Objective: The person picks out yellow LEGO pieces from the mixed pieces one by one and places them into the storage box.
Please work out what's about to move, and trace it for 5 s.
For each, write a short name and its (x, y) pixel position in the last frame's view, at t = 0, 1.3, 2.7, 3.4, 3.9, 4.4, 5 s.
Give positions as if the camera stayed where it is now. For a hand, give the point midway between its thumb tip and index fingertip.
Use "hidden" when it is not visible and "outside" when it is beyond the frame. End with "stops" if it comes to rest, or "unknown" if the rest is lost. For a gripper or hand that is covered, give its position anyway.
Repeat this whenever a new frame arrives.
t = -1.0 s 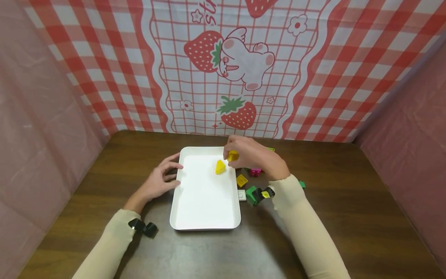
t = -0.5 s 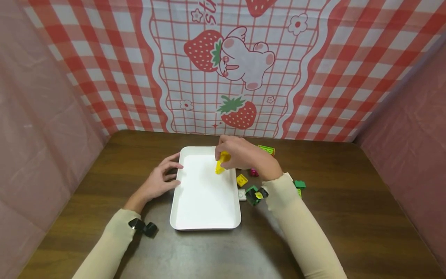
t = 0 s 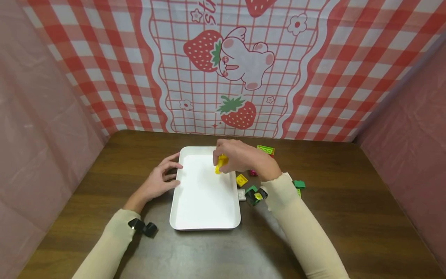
yellow square LEGO brick: (222, 160) (220, 179) (221, 181) stops
right hand: (221, 169) (222, 187) (222, 189) (222, 191) (222, 191) (221, 190) (220, 186)

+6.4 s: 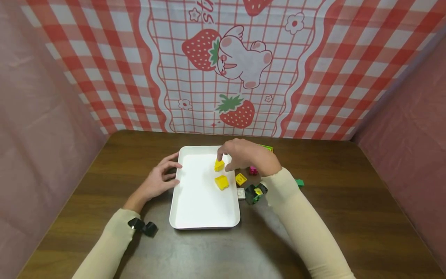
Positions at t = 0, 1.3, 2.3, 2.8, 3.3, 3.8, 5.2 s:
right hand: (226, 167) (233, 144) (238, 143) (238, 145) (238, 150) (238, 152) (240, 156)

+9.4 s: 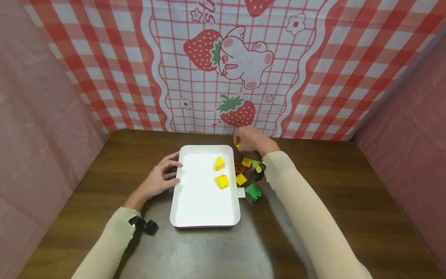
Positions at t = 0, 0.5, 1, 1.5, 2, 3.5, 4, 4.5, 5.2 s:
yellow LEGO piece: (239, 144) (237, 146) (236, 147) (235, 147) (233, 147) (215, 159) (210, 164) (209, 167) (209, 174)
right hand: (242, 148) (239, 150) (238, 151) (237, 151) (234, 151) (216, 164) (211, 170) (211, 172) (212, 180)

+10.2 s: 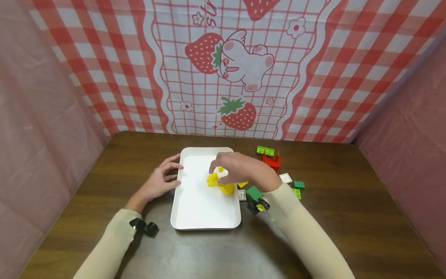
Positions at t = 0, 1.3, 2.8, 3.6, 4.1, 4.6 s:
right hand: (219, 180) (242, 174) (245, 178) (242, 183) stops

